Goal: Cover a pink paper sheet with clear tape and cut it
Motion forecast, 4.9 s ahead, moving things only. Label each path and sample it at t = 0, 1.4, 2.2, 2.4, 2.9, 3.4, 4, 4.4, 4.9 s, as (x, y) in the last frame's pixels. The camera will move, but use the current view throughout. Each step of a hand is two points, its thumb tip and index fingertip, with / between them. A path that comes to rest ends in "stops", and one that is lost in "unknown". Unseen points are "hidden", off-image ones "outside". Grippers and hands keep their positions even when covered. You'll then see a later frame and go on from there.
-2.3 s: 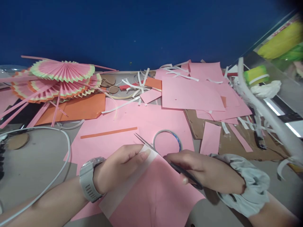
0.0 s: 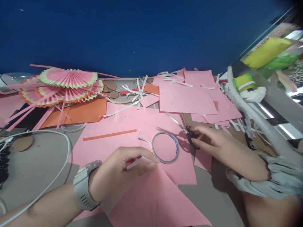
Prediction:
pink paper sheet with clear tape: (151, 199) (128, 172) (127, 168) stops
black-handled scissors: (187, 131) (193, 121) stops
small paper trimming: (140, 161) (140, 133) (146, 128) (143, 127) (142, 109) hidden hidden hidden hidden
left hand: (154, 164)/(156, 168) (139, 131)/(142, 135) (129, 133)/(146, 129) (124, 133)/(145, 128) (130, 135)/(137, 120) (154, 177)/(156, 152) (153, 179)/(156, 151) (153, 179)/(157, 151) (157, 180)/(156, 154)
right hand: (190, 137)/(188, 136) (158, 163)/(168, 155) (156, 138)/(150, 137) (145, 128)/(146, 136) (143, 112)/(146, 119) (127, 82)/(128, 79) unknown

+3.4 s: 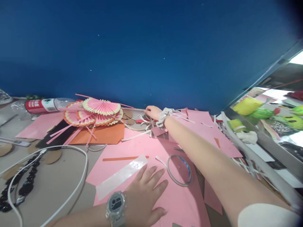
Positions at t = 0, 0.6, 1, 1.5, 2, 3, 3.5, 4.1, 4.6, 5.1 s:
thin tape roll: (179, 170) (179, 170) (179, 170) (179, 170) (186, 167) (184, 168) (193, 164) (187, 164) stops
left hand: (168, 212)/(169, 183) (169, 213)/(169, 182) (169, 213)/(170, 182) (172, 217)/(169, 185) (161, 213)/(167, 197) (157, 174)/(156, 165) (149, 166)/(152, 176) (148, 164)/(149, 174) (149, 174)/(150, 182) (152, 182)/(157, 189)

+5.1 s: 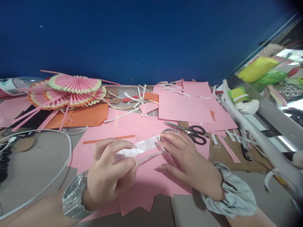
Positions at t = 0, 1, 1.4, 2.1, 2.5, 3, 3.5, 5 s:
pink paper sheet with clear tape: (144, 173) (149, 172) (155, 174) (163, 173) stops
left hand: (129, 160)/(134, 167) (149, 192)/(157, 175) (135, 186)/(144, 165) (145, 189)/(154, 174) (135, 212)/(150, 178) (130, 209)/(145, 178) (131, 207)/(143, 178) (136, 204)/(145, 180)
right hand: (160, 166)/(157, 146) (159, 160)/(153, 164) (159, 156)/(163, 164) (146, 168)/(153, 174) stops

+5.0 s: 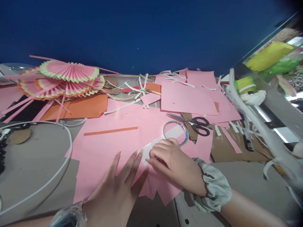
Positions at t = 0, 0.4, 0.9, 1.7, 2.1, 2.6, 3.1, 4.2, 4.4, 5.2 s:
left hand: (139, 193)/(148, 170) (139, 195)/(147, 169) (136, 193)/(147, 170) outside/(145, 167) (145, 221)/(146, 169) outside/(149, 167) outside/(147, 168) outside/(146, 169) outside/(147, 168) (144, 220)/(147, 169)

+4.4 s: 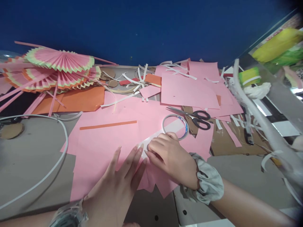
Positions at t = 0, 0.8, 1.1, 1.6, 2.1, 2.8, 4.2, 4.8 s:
thin tape roll: (175, 127) (175, 127) (175, 127) (175, 127) (175, 127) (175, 127) (170, 127) (192, 123)
left hand: (143, 226)/(145, 162) (143, 211)/(146, 163) (144, 224)/(146, 161) (143, 222)/(146, 161) (148, 218)/(145, 161) (148, 219)/(146, 161) (139, 180)/(145, 159) (144, 210)/(146, 160)
right hand: (148, 151)/(153, 156) (148, 150)/(154, 156) (148, 150)/(154, 156) (148, 150)/(155, 156) (150, 149)/(154, 155) (160, 149)/(151, 129) (171, 140)/(174, 139) (202, 136)/(198, 134)

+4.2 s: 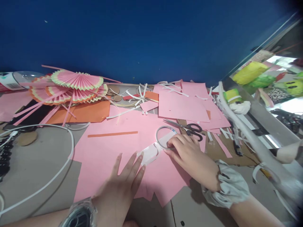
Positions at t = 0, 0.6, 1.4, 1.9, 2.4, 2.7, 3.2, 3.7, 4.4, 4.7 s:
thin tape roll: (167, 138) (186, 135) (185, 132) stops
left hand: (139, 190)/(144, 169) (144, 221)/(146, 169) (147, 218)/(146, 169) (152, 212)/(148, 169) (154, 203)/(149, 164) (156, 205)/(152, 155) (153, 205)/(153, 158) (150, 212)/(151, 157) (155, 198)/(153, 156) (154, 197)/(152, 158)
right hand: (168, 150)/(171, 149) (196, 147)/(193, 145) (160, 151)/(165, 154) (161, 149)/(166, 155) (161, 150)/(164, 155) (161, 149)/(163, 154) (161, 149)/(163, 153) (164, 145)/(165, 149) (162, 148)/(167, 151) (161, 147)/(168, 150)

